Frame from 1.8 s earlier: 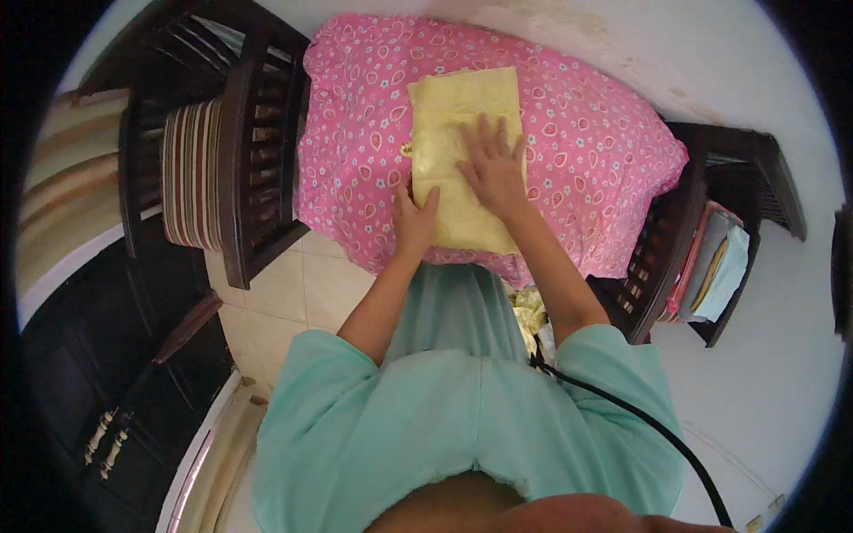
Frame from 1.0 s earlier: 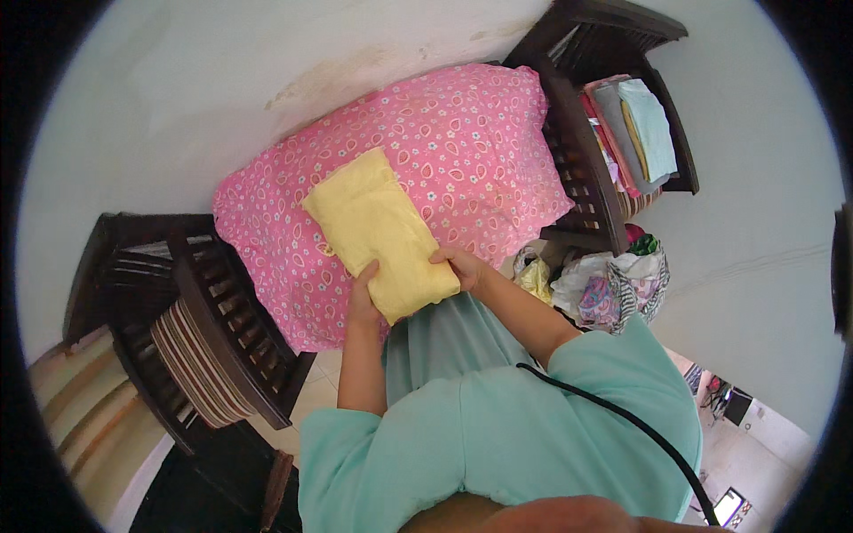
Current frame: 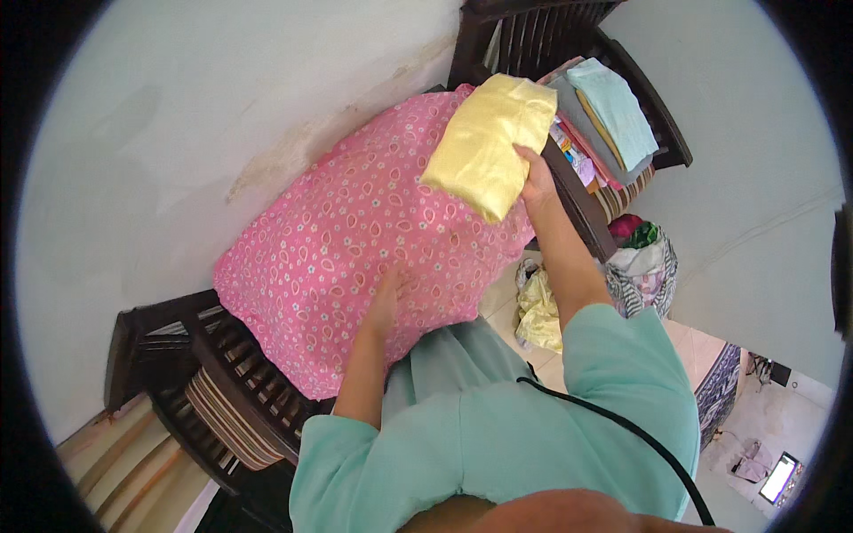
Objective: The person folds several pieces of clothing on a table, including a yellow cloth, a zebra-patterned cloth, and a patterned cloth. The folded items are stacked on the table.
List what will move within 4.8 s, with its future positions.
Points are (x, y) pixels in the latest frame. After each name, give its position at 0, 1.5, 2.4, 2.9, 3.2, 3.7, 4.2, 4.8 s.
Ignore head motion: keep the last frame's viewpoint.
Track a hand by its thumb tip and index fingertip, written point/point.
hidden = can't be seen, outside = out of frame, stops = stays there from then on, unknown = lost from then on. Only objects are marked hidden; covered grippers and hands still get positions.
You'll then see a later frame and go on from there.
folded yellow satin cloth: (490, 144) (506, 98) (509, 98) (503, 93) stops
left hand: (391, 270)/(403, 265) (434, 280)/(437, 273) (438, 289)/(439, 284) (437, 327)/(439, 318) (430, 346)/(429, 337) (470, 386)/(465, 378) (442, 400)/(436, 380) (449, 395)/(445, 373)
right hand: (513, 147)/(501, 138) (517, 100)/(519, 96) (510, 127)/(521, 107) (562, 360)/(570, 345) (564, 378)/(572, 370) (579, 345)/(583, 338) (547, 348)/(554, 341) (529, 331)/(534, 325)

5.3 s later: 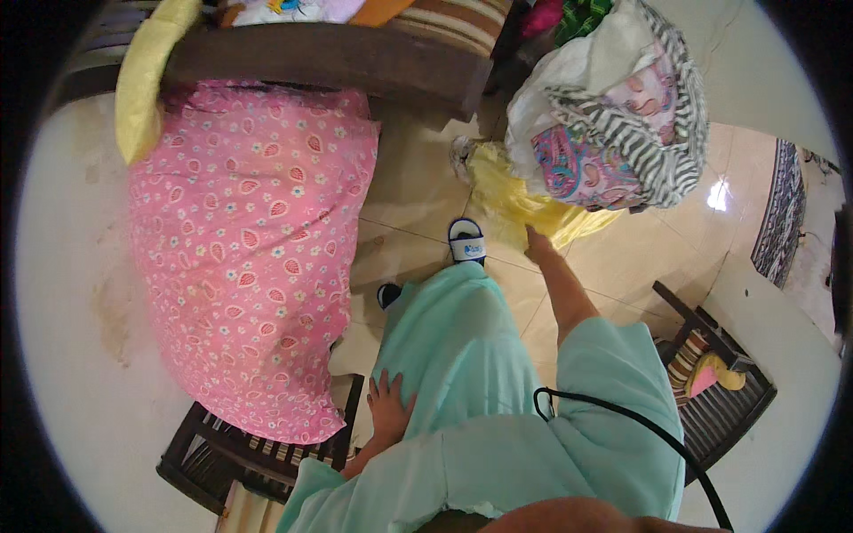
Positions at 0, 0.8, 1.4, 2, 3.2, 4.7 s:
large yellow satin cloth: (526, 207) (361, 492) (142, 516) (119, 505) (158, 523) (239, 314)
left hand: (414, 397)/(398, 377) (336, 480)/(309, 445) (173, 525)/(148, 493) (162, 482)/(143, 453) unknown
right hand: (524, 250)/(524, 239) outside unknown

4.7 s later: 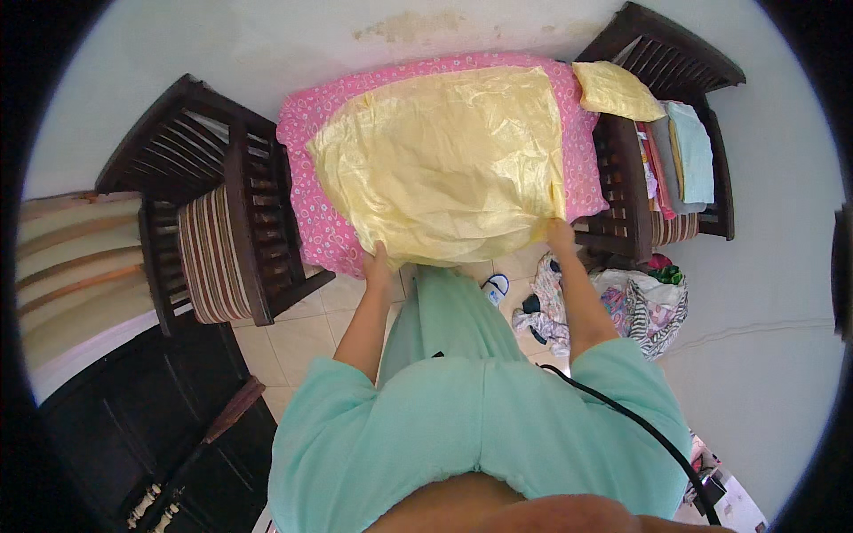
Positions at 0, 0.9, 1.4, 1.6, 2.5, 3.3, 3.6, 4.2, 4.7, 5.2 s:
large yellow satin cloth: (446, 163) (427, 180) (431, 180) (420, 184) (448, 197) (436, 114) (421, 153) (425, 194) (442, 177) (457, 158)
left hand: (379, 241)/(378, 238) (293, 268)/(310, 244) (279, 272)/(299, 247) (252, 274)/(265, 253) (234, 149)/(245, 141) (187, 235)/(196, 217) (221, 267)/(232, 253) (257, 298)/(261, 295) (239, 244)/(246, 239) (235, 198)/(238, 197)
right hand: (544, 220)/(548, 222) (471, 244)/(470, 243) (492, 241)/(473, 235) (564, 232)/(552, 221) (697, 129)/(687, 116) (691, 152)/(678, 140) (641, 176)/(632, 171) (624, 237)/(623, 236) (618, 244)/(614, 236) (618, 212)/(614, 210)

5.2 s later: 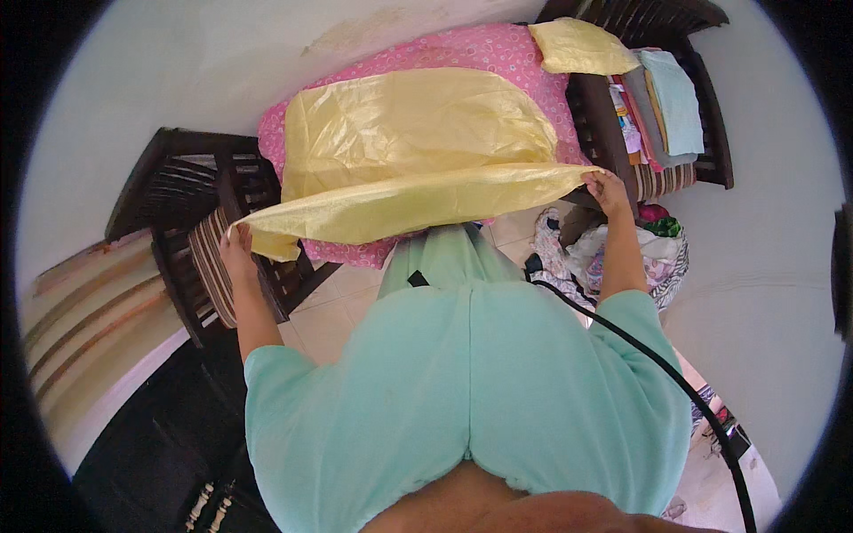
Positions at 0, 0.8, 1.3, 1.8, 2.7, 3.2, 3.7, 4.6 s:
large yellow satin cloth: (416, 153) (396, 142) (406, 142) (415, 145) (397, 152) (387, 122) (382, 60) (389, 161)
left hand: (233, 229)/(235, 225) (228, 129)/(230, 130) (253, 110)/(253, 110) (344, 117)/(347, 92) (295, 140)/(302, 119) (249, 138)/(262, 111) (255, 189)/(261, 159) (312, 235)/(307, 232)
right hand: (594, 173)/(591, 171) (593, 95)/(596, 99) (577, 104)/(579, 106) (532, 115)/(538, 109) (480, 122)/(467, 101) (537, 65)/(531, 53) (553, 70)/(535, 50) (505, 133)/(498, 119)

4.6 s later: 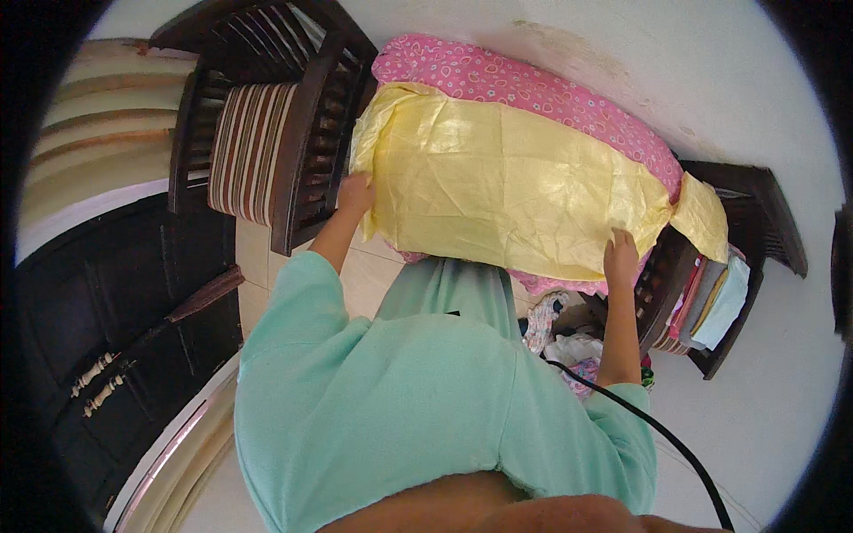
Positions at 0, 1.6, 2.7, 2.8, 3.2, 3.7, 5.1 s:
large yellow satin cloth: (504, 184) (499, 172) (534, 190) (535, 190) (537, 192) (542, 195) (531, 170)
left hand: (370, 186)/(367, 178) (436, 168)/(431, 137) (414, 215)/(428, 213) (407, 210)/(419, 205) (374, 204)/(381, 198) (361, 198)/(365, 194) (407, 139)/(401, 122)
right hand: (611, 243)/(615, 228) (552, 180)/(551, 171) (621, 263)/(613, 251) (627, 263)/(620, 250) (640, 264)/(636, 250) (650, 271)/(645, 262) (654, 224)/(650, 220)

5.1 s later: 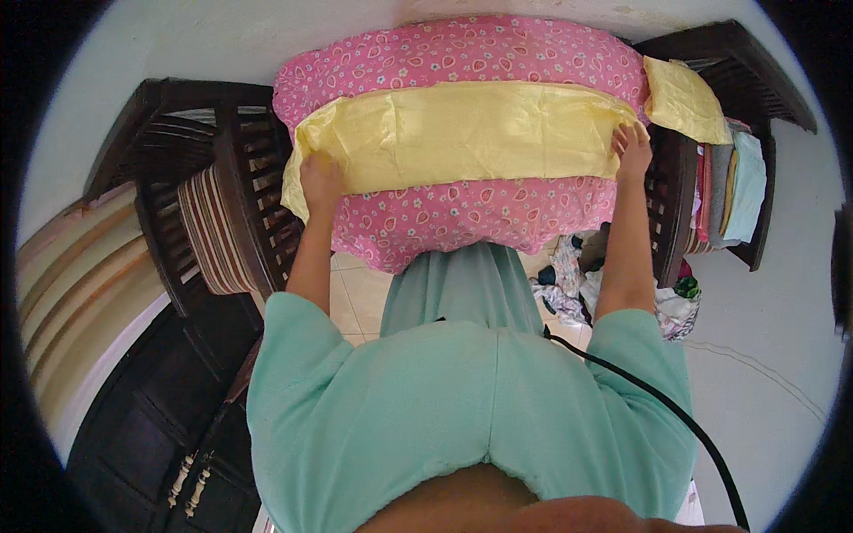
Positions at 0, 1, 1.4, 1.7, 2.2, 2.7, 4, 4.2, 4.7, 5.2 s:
large yellow satin cloth: (467, 133) (456, 133) (459, 134) (449, 134) (442, 134) (447, 133) (625, 338) (642, 458) (632, 161) (590, 98)
left hand: (332, 164)/(320, 151) (320, 187)/(285, 184) (289, 191)/(278, 180) (321, 184)/(308, 188) (249, 180)/(238, 179) (434, 185)/(440, 187) (559, 347)/(562, 224) (552, 513)/(615, 422) unknown
right hand: (633, 130)/(627, 126) (635, 159)/(635, 152) (669, 165)/(663, 160) (632, 175)/(620, 168) (616, 171)/(613, 168) (488, 108)/(487, 95) (738, 321)/(733, 282) (763, 431)/(770, 404) unknown

